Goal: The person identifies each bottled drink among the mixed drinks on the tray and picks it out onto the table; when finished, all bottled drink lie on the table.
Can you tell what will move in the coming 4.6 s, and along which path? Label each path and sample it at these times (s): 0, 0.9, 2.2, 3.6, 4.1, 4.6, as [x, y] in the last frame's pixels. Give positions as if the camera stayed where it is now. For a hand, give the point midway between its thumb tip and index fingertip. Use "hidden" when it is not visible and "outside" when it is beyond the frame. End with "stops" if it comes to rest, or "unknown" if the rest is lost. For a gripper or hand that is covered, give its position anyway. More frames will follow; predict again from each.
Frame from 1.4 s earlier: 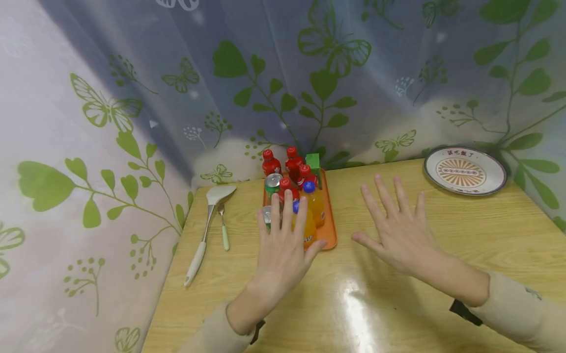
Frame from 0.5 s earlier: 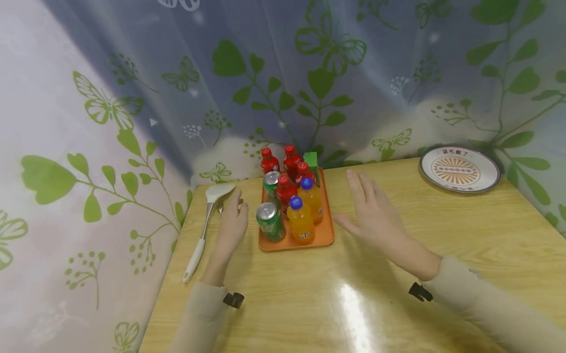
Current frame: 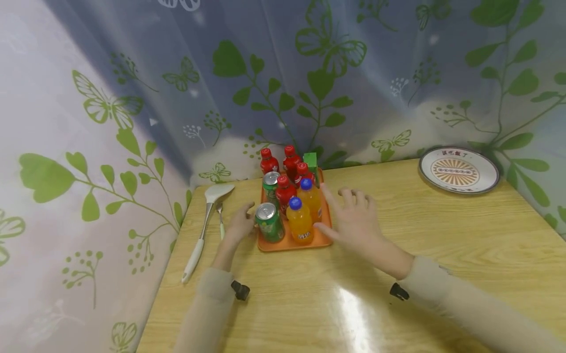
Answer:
orange soda bottle with blue cap: [300, 223] [300, 223] [301, 223] [339, 175] [347, 160] [346, 156]
left hand: [255, 208] [259, 218] stops
right hand: [316, 203] [298, 211] [297, 211] [338, 162] [345, 147] [345, 145]

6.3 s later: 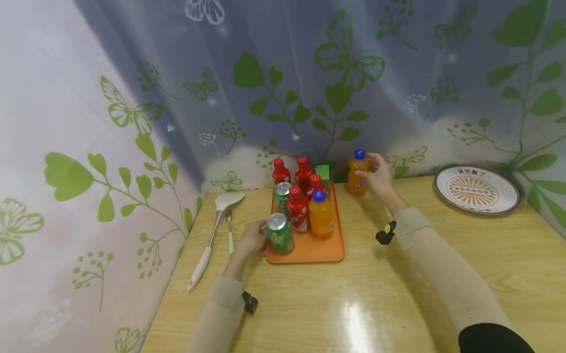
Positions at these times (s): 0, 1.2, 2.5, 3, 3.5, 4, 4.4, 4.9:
orange soda bottle with blue cap: [321, 216] [321, 216] [320, 214] [323, 212] [327, 209] [334, 208] [344, 195] [356, 186]
right hand: [358, 164] [326, 196] [318, 203] [323, 202] [328, 198] [335, 194] [346, 182] [358, 170]

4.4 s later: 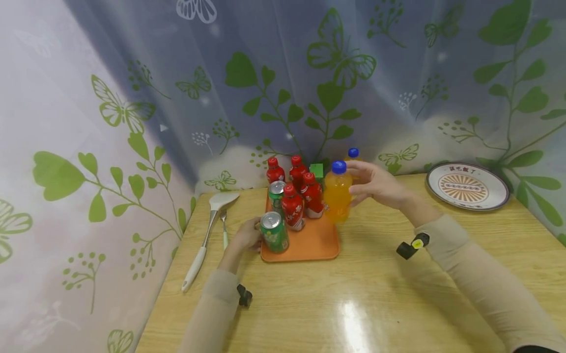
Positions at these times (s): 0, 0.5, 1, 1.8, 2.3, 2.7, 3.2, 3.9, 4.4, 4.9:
orange soda bottle with blue cap: [338, 193] [350, 183] [362, 172] [379, 163] [379, 164] [377, 168] stops
right hand: [339, 180] [350, 168] [364, 158] [377, 151] [378, 153] [376, 156] [375, 159] [378, 158] [376, 147] [337, 159]

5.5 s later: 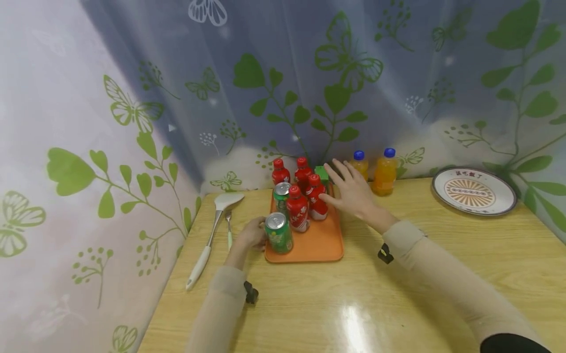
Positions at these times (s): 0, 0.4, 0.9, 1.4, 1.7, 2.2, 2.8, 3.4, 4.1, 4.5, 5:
red and white bottle: [317, 197] [317, 197] [317, 197] [317, 199] [318, 199] [324, 193] [332, 182] [341, 180] [357, 174] [377, 171] [405, 168]
right hand: [321, 180] [315, 188] [314, 190] [313, 194] [314, 193] [319, 185] [331, 171] [340, 169] [357, 161] [377, 156] [403, 153]

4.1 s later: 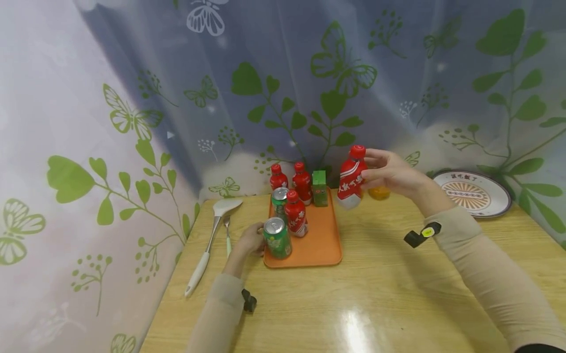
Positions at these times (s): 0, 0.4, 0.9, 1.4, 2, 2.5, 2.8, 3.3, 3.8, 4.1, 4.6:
red and white bottle: [352, 177] [372, 174] [399, 171] [410, 168] [410, 174] stops
right hand: [353, 165] [372, 160] [398, 157] [408, 156] [406, 161] [410, 162] [410, 163] [383, 164] [335, 183] [315, 194] [297, 204]

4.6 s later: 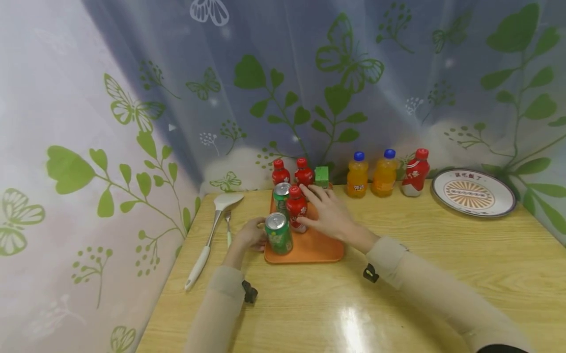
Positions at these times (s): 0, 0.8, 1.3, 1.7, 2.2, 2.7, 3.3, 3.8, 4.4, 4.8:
red and white bottle: [296, 208] [296, 208] [298, 210] [302, 209] [306, 206] [311, 199] [322, 201] [332, 200] [348, 194] [356, 188]
right hand: [299, 200] [296, 201] [297, 204] [301, 202] [307, 198] [311, 192] [322, 190] [331, 190] [347, 183] [355, 180]

